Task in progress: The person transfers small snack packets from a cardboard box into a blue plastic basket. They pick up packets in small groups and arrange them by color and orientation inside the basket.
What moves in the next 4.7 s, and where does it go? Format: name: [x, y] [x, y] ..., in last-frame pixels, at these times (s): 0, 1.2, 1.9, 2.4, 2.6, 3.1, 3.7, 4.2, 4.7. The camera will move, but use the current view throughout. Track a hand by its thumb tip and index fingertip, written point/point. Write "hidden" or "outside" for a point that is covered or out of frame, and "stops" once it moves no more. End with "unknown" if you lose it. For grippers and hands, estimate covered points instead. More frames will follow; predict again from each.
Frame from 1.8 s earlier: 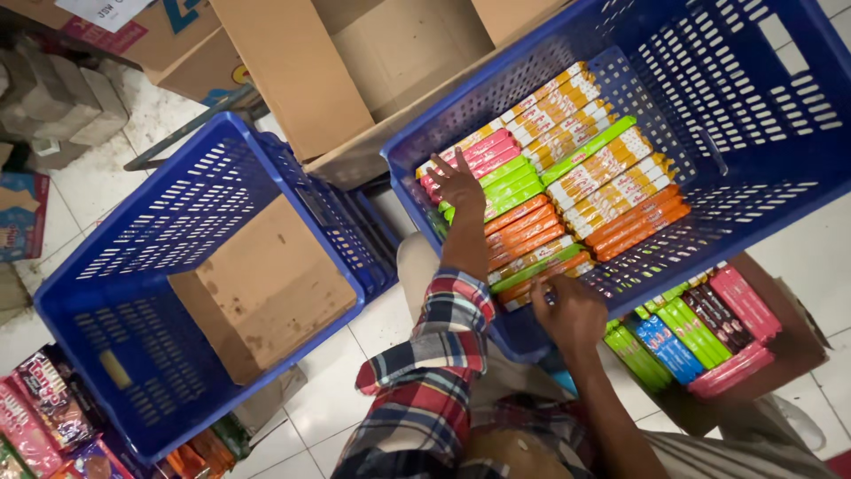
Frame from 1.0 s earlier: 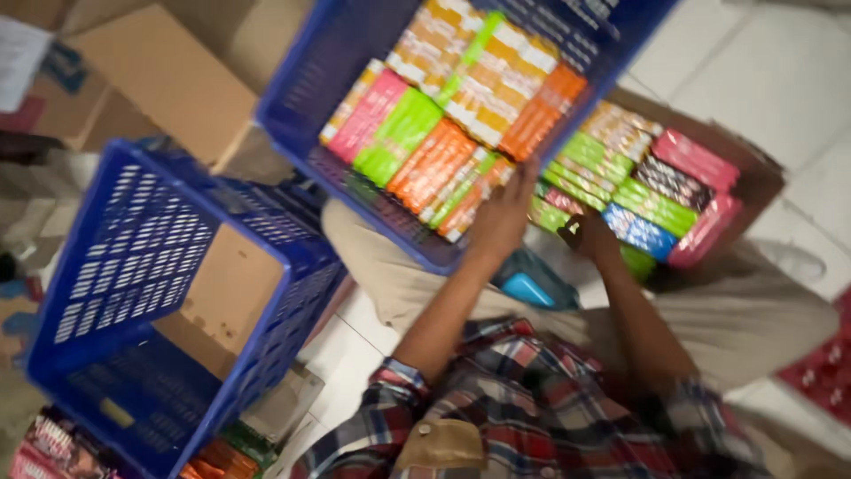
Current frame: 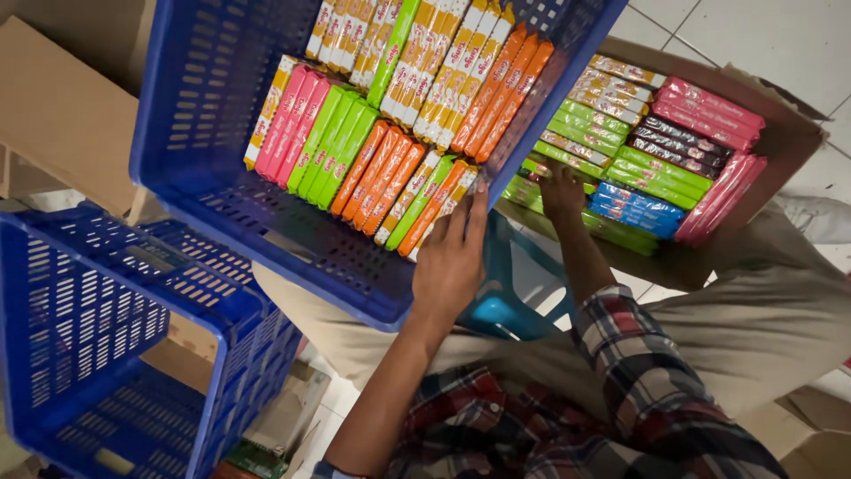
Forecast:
lime green wafer packet: [552, 174] [464, 182] outside [391, 3] [384, 27] stops
bunch of blue wafer packets: [637, 212] [637, 212] [637, 212] [637, 212] [637, 212] [637, 212] [637, 212] [640, 215] [602, 212]
left hand: [472, 235]/[483, 190] [487, 251]/[438, 181] [350, 32]/outside [403, 37]/outside [422, 71]/[388, 26] [473, 168]/[480, 140] [532, 284]/[511, 220] [534, 275]/[508, 210] [527, 285]/[501, 229]
right hand: [539, 190]/[539, 182] [471, 268]/[495, 250] [398, 215]/[422, 197] [397, 211]/[422, 194] [395, 210]/[425, 196] [463, 235]/[476, 229] [616, 240]/[629, 205] [629, 199]/[629, 191] [595, 230]/[637, 189]

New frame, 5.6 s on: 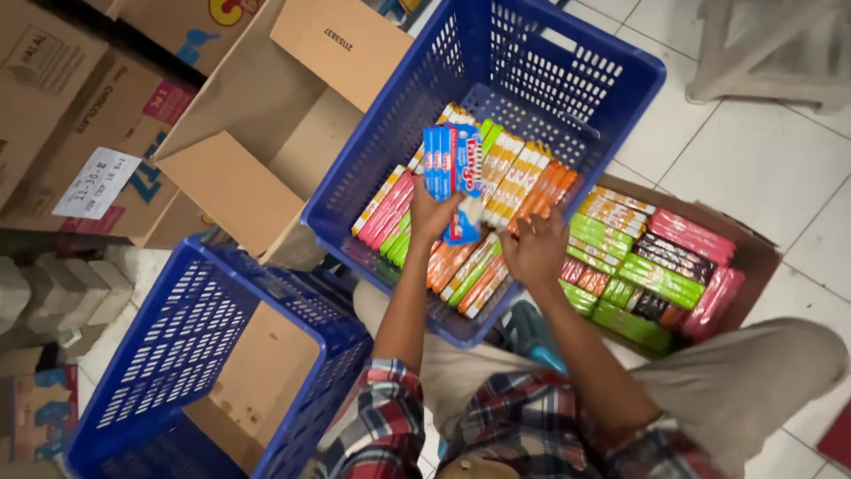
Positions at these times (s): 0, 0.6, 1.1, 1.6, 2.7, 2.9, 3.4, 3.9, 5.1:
bunch of blue wafer packets: [453, 180] [463, 133] [454, 142] stops
cardboard box of snack packets: [652, 270] [652, 270] [652, 270] [652, 270] [652, 270] [652, 270] [652, 270] [684, 245] [640, 233]
green Tango wafer packet: [590, 258] [590, 258] [590, 258] [590, 258] [590, 258] [590, 258] [590, 258] [590, 258] [634, 286]
left hand: [469, 195]/[441, 179] [477, 147]/[446, 123] [522, 176]/[518, 156] [584, 280]/[593, 264] [560, 300]/[560, 297] [561, 302]/[559, 300] [568, 247]/[563, 245] [571, 295]/[560, 295] [559, 264]/[574, 228]
right hand: [504, 233]/[518, 224] [501, 235]/[516, 230] [502, 231]/[515, 225] [636, 285]/[635, 256] [769, 320]/[741, 327] [771, 306]/[745, 308] [686, 331]/[671, 319] [714, 291]/[737, 276] [613, 288]/[620, 293]

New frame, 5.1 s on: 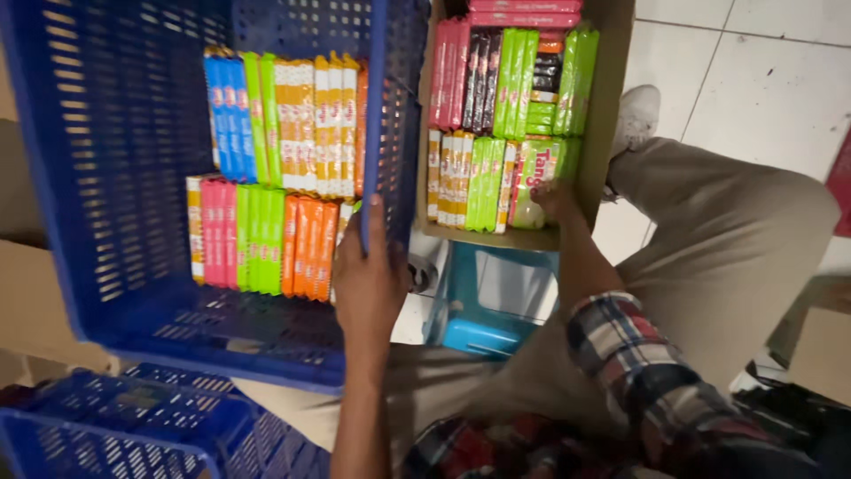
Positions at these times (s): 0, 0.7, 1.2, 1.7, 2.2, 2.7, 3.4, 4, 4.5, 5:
green Tango wafer packet: [536, 182] [531, 181] [535, 172] [364, 216] [117, 106] [185, 91] [196, 121] stops
left hand: [395, 248]/[377, 203] [414, 257]/[376, 202] [408, 259]/[372, 201] [320, 241]/[332, 206] [133, 138]/[105, 124] [207, 109]/[175, 107] [374, 247]/[334, 203] [388, 249]/[347, 201] [395, 249]/[351, 200] [400, 250]/[355, 204]
right hand: [522, 185]/[534, 185] [521, 180]/[528, 187] [530, 161]/[561, 158] [380, 225]/[392, 196] [296, 239]/[307, 212] [279, 241]/[300, 218] [398, 197]/[400, 157] [466, 202]/[492, 173] [470, 195]/[483, 160] [455, 191]/[486, 156]

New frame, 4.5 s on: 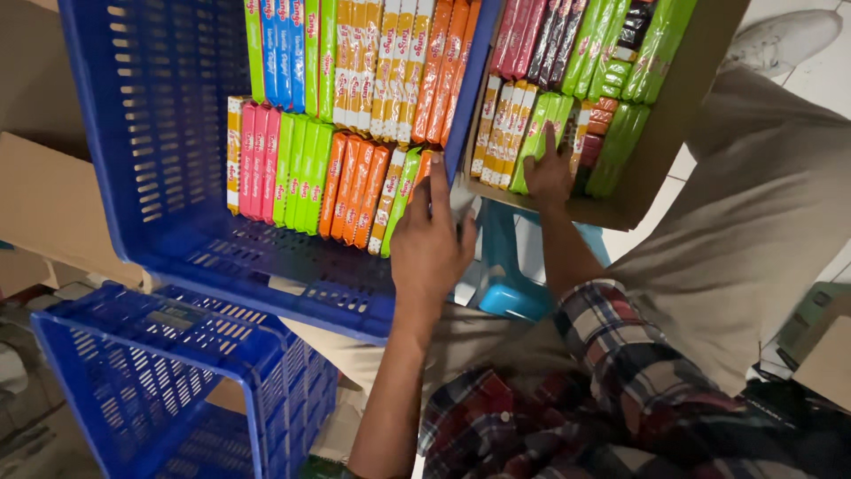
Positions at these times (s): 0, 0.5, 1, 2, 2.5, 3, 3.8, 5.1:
bunch of green Tango packets: [543, 136] [544, 136] [553, 135] [256, 144] outside [206, 16] [291, 49] [302, 56]
left hand: [470, 219]/[438, 162] [475, 221]/[441, 166] [488, 228]/[440, 162] [290, 180]/[236, 144] outside [253, 48]/[163, 1] [268, 48]/[234, 39] [271, 83]/[243, 40]
right hand: [532, 160]/[553, 123] [516, 154]/[557, 119] [533, 148]/[577, 130] [376, 175]/[375, 136] [359, 192]/[379, 182] [359, 194]/[378, 181] [358, 194]/[375, 175] [373, 204]/[390, 180]

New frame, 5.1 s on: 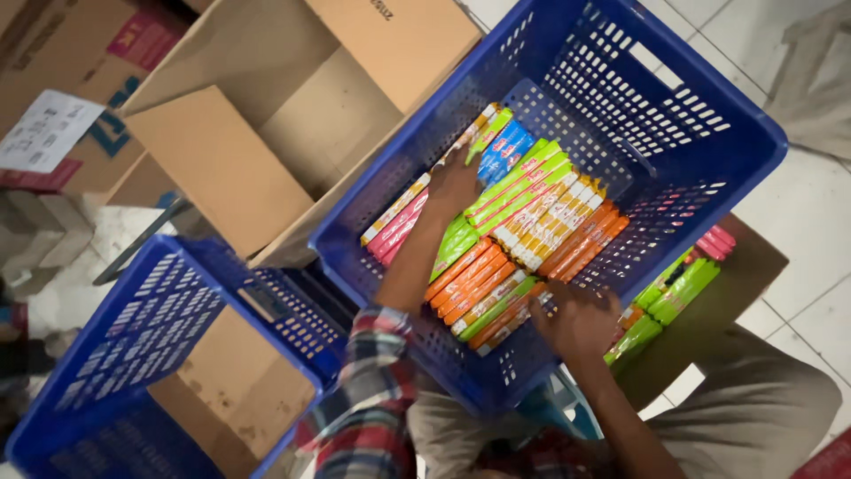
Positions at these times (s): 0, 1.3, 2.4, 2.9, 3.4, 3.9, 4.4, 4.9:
bunch of green Tango packets: [519, 185] [503, 97] [492, 117] [490, 109] [470, 133] [472, 144] stops
left hand: [487, 187]/[485, 154] [498, 211]/[475, 167] [472, 182]/[448, 141] [462, 156]/[451, 137] [463, 184]/[451, 157] [509, 240]/[494, 208] [579, 349]/[600, 309] [585, 345]/[589, 306]
right hand: [534, 303]/[553, 294] [512, 119]/[483, 102] [483, 128]/[445, 130] [501, 106]/[516, 61] [478, 133]/[486, 84] [494, 168]/[498, 132] [708, 285]/[708, 280] [622, 347]/[630, 341]

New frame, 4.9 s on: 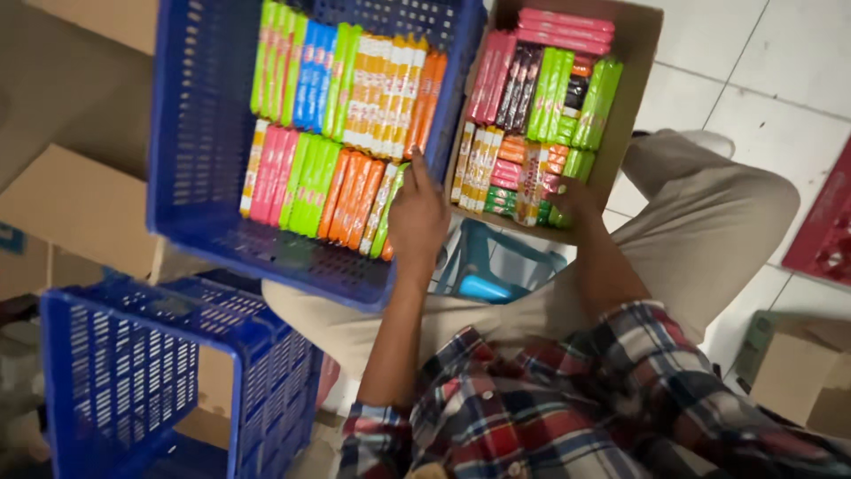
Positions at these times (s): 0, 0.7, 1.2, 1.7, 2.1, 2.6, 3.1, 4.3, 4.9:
yellow and white Tango packet: [531, 184] [536, 180] [526, 145] [551, 80] [433, 101] [368, 142] [407, 203] [404, 214] [404, 214]
bunch of yellow and white packets: [476, 166] [476, 166] [476, 166] [476, 166] [476, 166] [476, 166] [476, 166] [491, 147] [484, 159]
left hand: [439, 197]/[416, 156] [433, 202]/[422, 159] [427, 199]/[430, 189] [424, 195]/[423, 186] [398, 163]/[385, 139] [376, 175]/[354, 143] [408, 242]/[401, 206] [436, 222]/[437, 184] [437, 230]/[435, 185]
right hand: [534, 191]/[544, 182] [518, 200]/[529, 194] [504, 164]/[510, 157] [531, 121]/[530, 92] [440, 149]/[425, 120] [404, 176]/[395, 134] [402, 179]/[394, 140] [461, 177]/[471, 147] [467, 150]/[502, 134]

